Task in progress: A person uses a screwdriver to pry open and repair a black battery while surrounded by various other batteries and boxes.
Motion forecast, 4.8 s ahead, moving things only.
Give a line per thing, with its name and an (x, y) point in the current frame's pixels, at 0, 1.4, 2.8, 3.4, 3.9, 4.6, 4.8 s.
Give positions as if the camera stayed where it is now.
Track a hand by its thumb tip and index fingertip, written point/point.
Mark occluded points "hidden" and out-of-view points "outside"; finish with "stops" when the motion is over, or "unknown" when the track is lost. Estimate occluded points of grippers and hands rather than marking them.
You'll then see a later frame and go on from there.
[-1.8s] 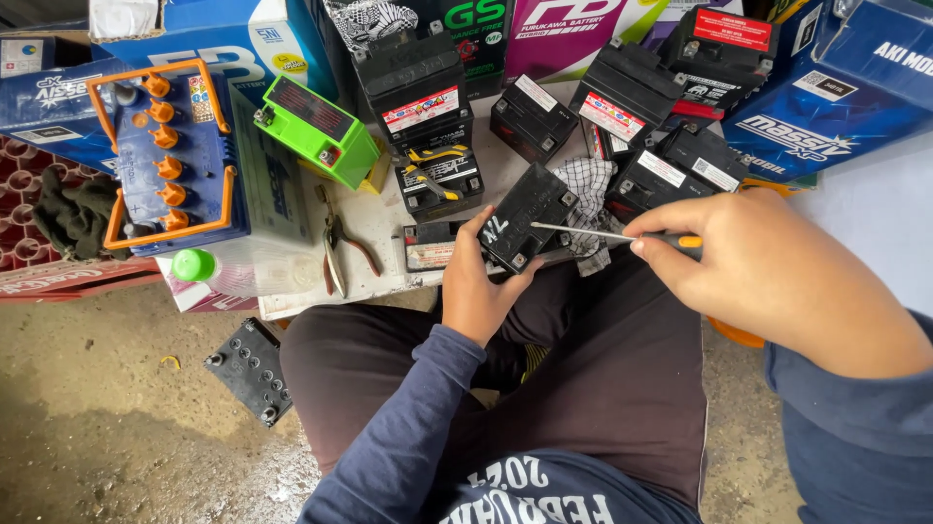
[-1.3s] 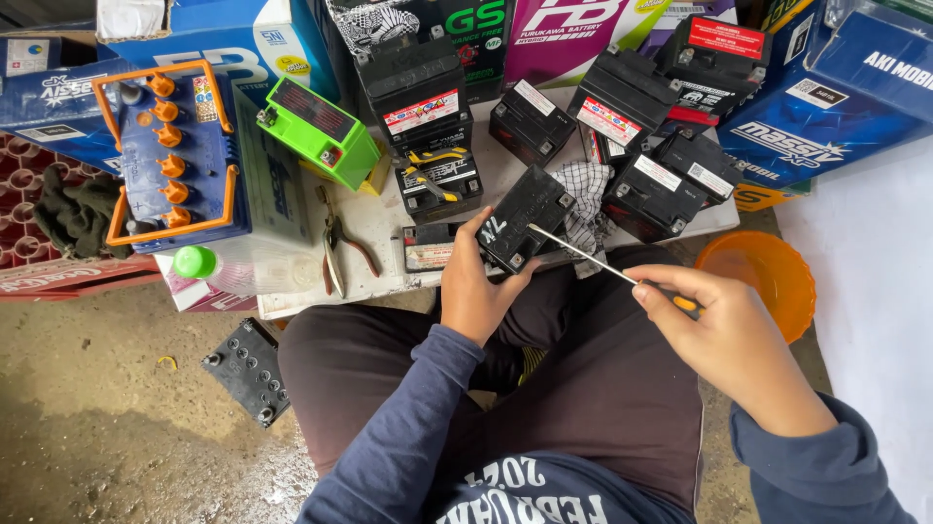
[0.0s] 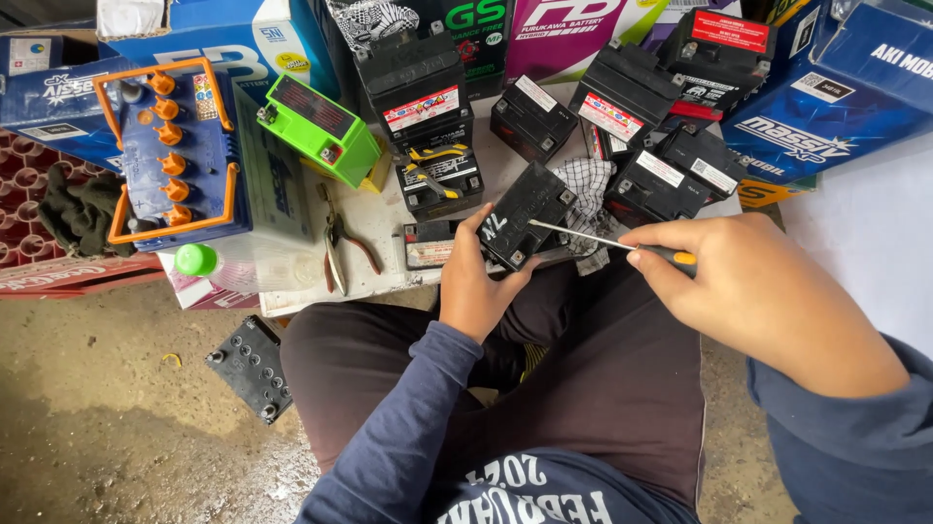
screwdriver with black and yellow handle: (624, 245) (626, 252) (626, 259) (613, 280) stops
right hand: (650, 266)/(637, 250) (654, 275)/(640, 251) (653, 278)/(632, 265) (638, 306)/(630, 281) (639, 300)/(629, 273) (644, 294)/(628, 278) (637, 302)/(628, 275)

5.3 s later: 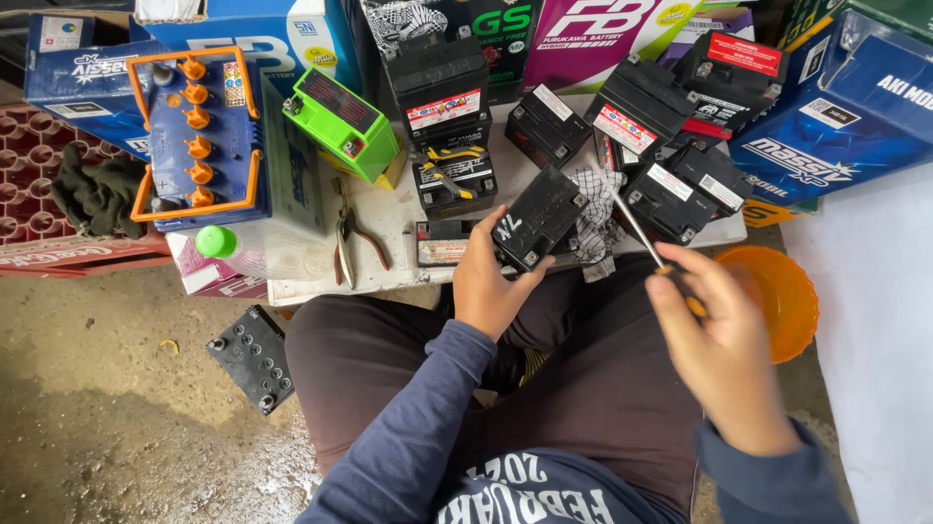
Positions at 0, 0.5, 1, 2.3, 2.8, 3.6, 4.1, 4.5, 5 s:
screwdriver with black and yellow handle: (657, 259) (572, 178) (567, 216) (645, 294) (647, 247) (633, 241) (663, 255) (661, 248) (658, 263)
left hand: (544, 263)/(498, 208) (563, 287)/(500, 223) (535, 285)/(495, 159) (551, 266)/(482, 178) stops
right hand: (654, 291)/(661, 251) (564, 207)/(573, 184) (574, 252)/(580, 222) (681, 330)/(665, 303) (679, 262)/(652, 253) (669, 253)/(648, 243) (696, 275)/(683, 262) (697, 269)/(679, 254) (693, 284)/(676, 269)

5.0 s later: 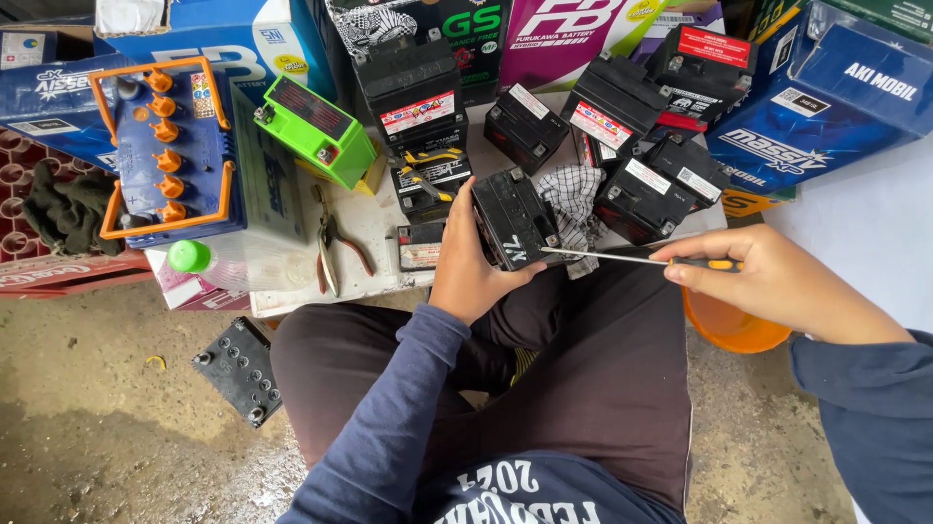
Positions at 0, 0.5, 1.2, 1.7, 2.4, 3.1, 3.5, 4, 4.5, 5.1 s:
screwdriver with black and yellow handle: (641, 259) (642, 272) (639, 237) (636, 267) (630, 304) (608, 315) (593, 293) (596, 224) (559, 190) (610, 285)
left hand: (538, 268)/(471, 180) (539, 270)/(471, 182) (536, 269)/(472, 180) (537, 268)/(472, 179) (536, 266)/(468, 180) (542, 254)/(468, 181) (545, 254)/(468, 184) (562, 256)/(462, 197) (529, 276)/(464, 223) (530, 273)/(493, 205)
right hand: (676, 278)/(659, 264) (675, 301)/(664, 275) (679, 250)/(657, 239) (669, 288)/(654, 274) (656, 339)/(651, 312) (628, 352)/(627, 326) (610, 329)/(611, 301) (550, 291)/(599, 235) (540, 263)/(564, 195) (629, 327)/(627, 302)

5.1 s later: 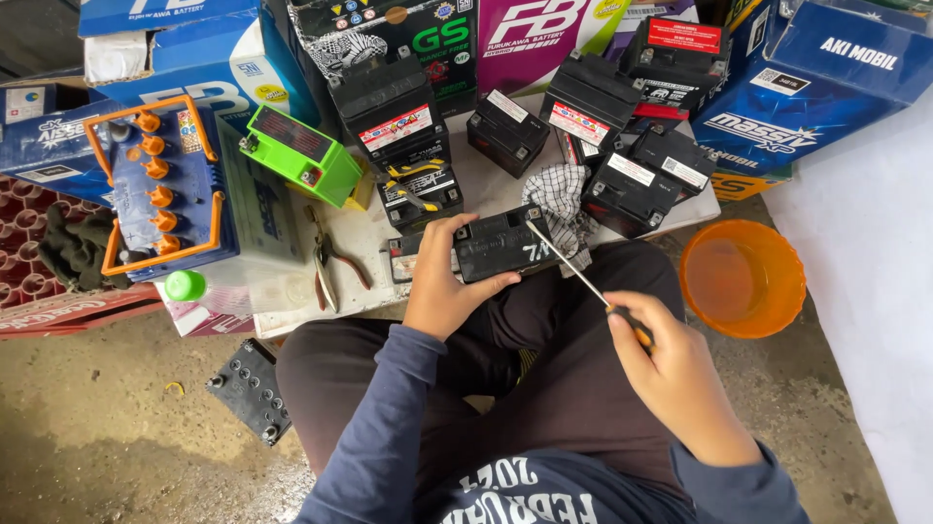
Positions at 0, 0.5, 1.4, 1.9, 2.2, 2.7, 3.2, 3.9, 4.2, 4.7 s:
screwdriver with black and yellow handle: (592, 287) (602, 305) (582, 313) (572, 311) (569, 312) (591, 304) (576, 303) (587, 296) (570, 304) (575, 299)
right hand: (614, 327)/(610, 302) (624, 344)/(621, 320) (589, 355)/(589, 326) (582, 351)/(574, 325) (579, 350)/(570, 325) (605, 346)/(601, 320) (589, 347)/(580, 323) (602, 336)/(596, 313) (579, 344)/(573, 317) (587, 342)/(584, 316)

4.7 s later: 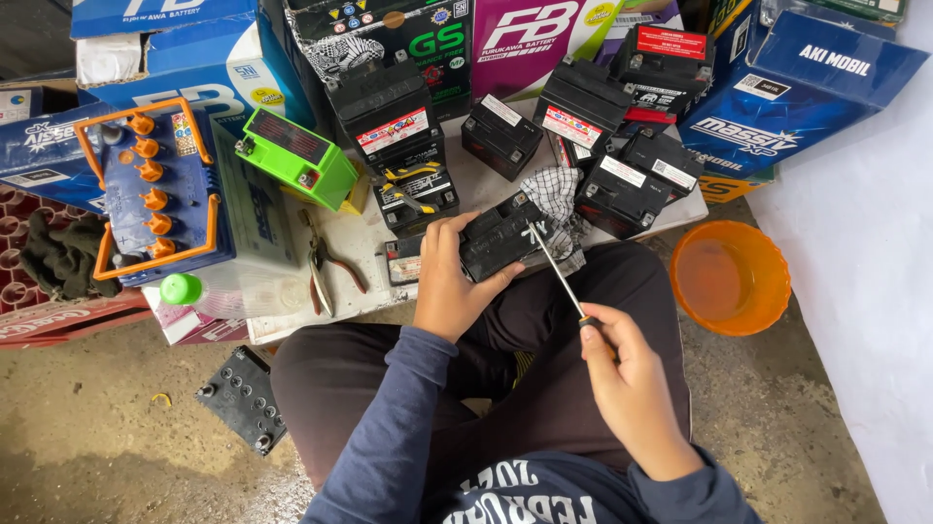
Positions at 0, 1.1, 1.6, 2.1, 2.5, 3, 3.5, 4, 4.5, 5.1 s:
screwdriver with black and yellow handle: (573, 297) (584, 290) (591, 284) (567, 295) (563, 299) (560, 296) (586, 280) (576, 287) (567, 290) (585, 286)
right hand: (585, 339)/(582, 313) (599, 328)/(590, 305) (610, 318)/(599, 298) (577, 334)/(570, 310) (573, 332)/(564, 311) (570, 331)/(561, 309) (603, 309)/(593, 289) (593, 317)/(581, 298) (581, 321)/(571, 301) (602, 327)/(598, 303)

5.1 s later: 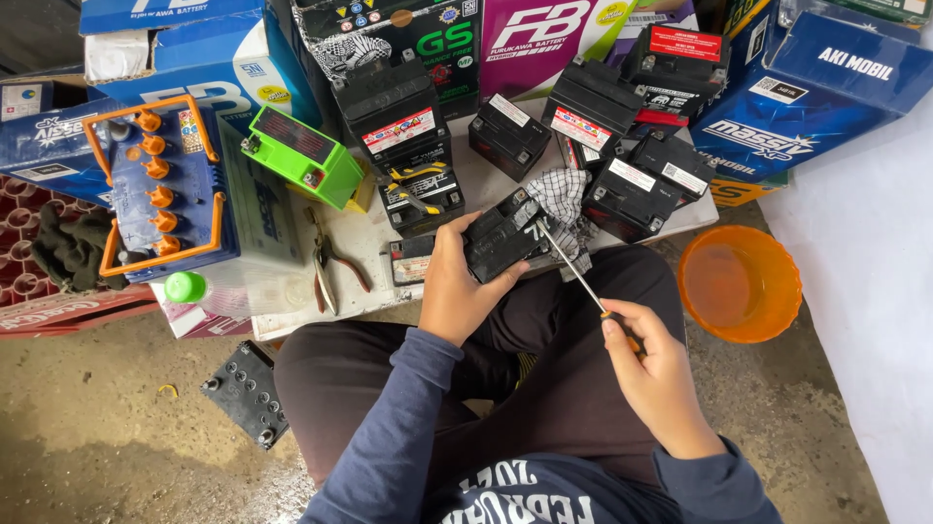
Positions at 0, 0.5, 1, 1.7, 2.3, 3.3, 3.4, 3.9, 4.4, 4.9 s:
screwdriver with black and yellow handle: (590, 291) (588, 285) (584, 285) (583, 285) (573, 289) (586, 283) (600, 290) (581, 288) (566, 299) (577, 290)
right hand: (606, 333)/(603, 308) (609, 318)/(604, 295) (604, 312)/(594, 292) (602, 315)/(592, 291) (598, 309)/(580, 294) (605, 320)/(602, 295) (621, 329)/(616, 305) (606, 319)/(600, 295) (588, 336)/(575, 316) (603, 317)/(591, 297)

